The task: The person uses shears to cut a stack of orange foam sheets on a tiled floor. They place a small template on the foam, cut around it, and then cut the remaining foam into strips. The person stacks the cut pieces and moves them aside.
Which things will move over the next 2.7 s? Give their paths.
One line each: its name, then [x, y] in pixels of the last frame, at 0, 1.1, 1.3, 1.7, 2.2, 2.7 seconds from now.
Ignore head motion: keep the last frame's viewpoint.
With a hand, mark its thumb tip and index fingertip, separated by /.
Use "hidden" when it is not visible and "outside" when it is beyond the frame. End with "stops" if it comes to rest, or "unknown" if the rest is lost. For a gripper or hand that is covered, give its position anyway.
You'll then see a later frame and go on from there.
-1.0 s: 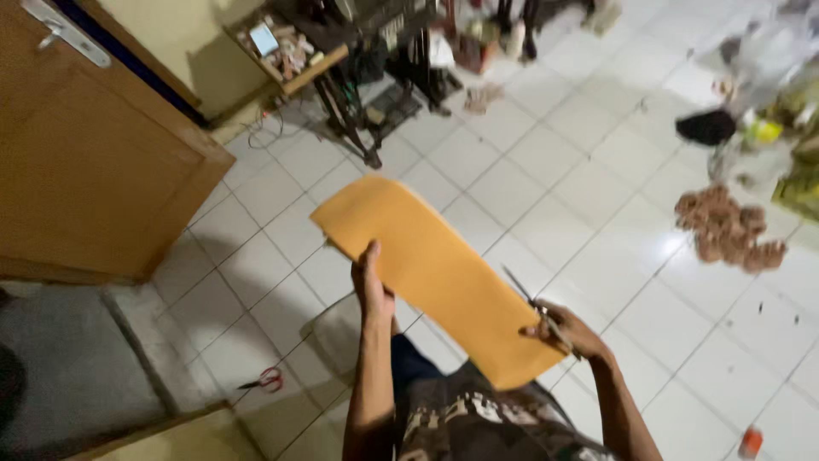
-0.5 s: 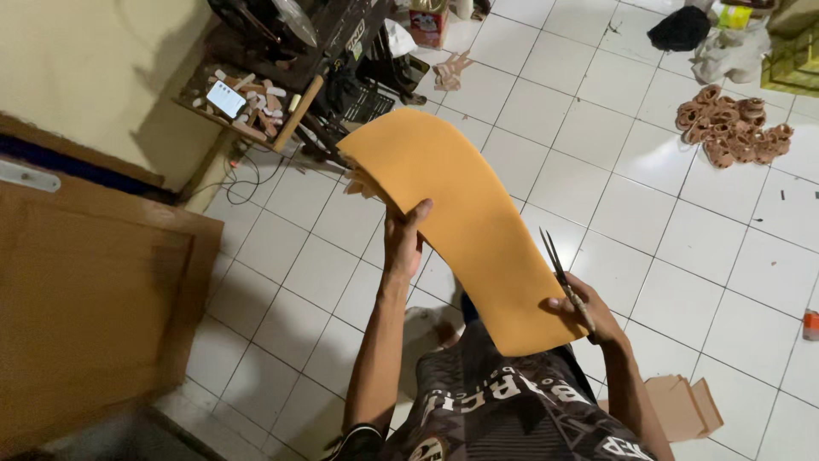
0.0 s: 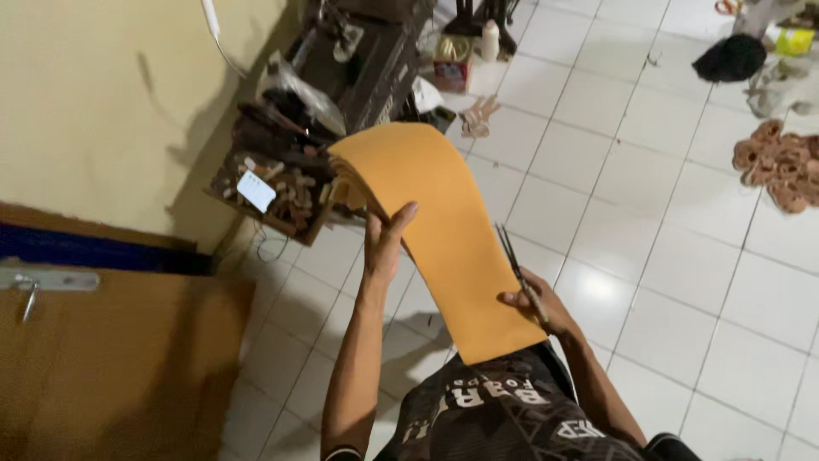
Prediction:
stack of orange foam sheets: [445, 237] outside outside outside outside outside
metal shears: [523, 280] outside outside [457, 13] [474, 63] [517, 217]
left hand: [413, 208]/[396, 183] outside outside [417, 31]/[388, 32] [422, 56]/[400, 34] [496, 169]/[503, 161]
right hand: [505, 295]/[500, 275] outside outside outside/[452, 2] [462, 58]/[471, 59] [512, 198]/[519, 207]

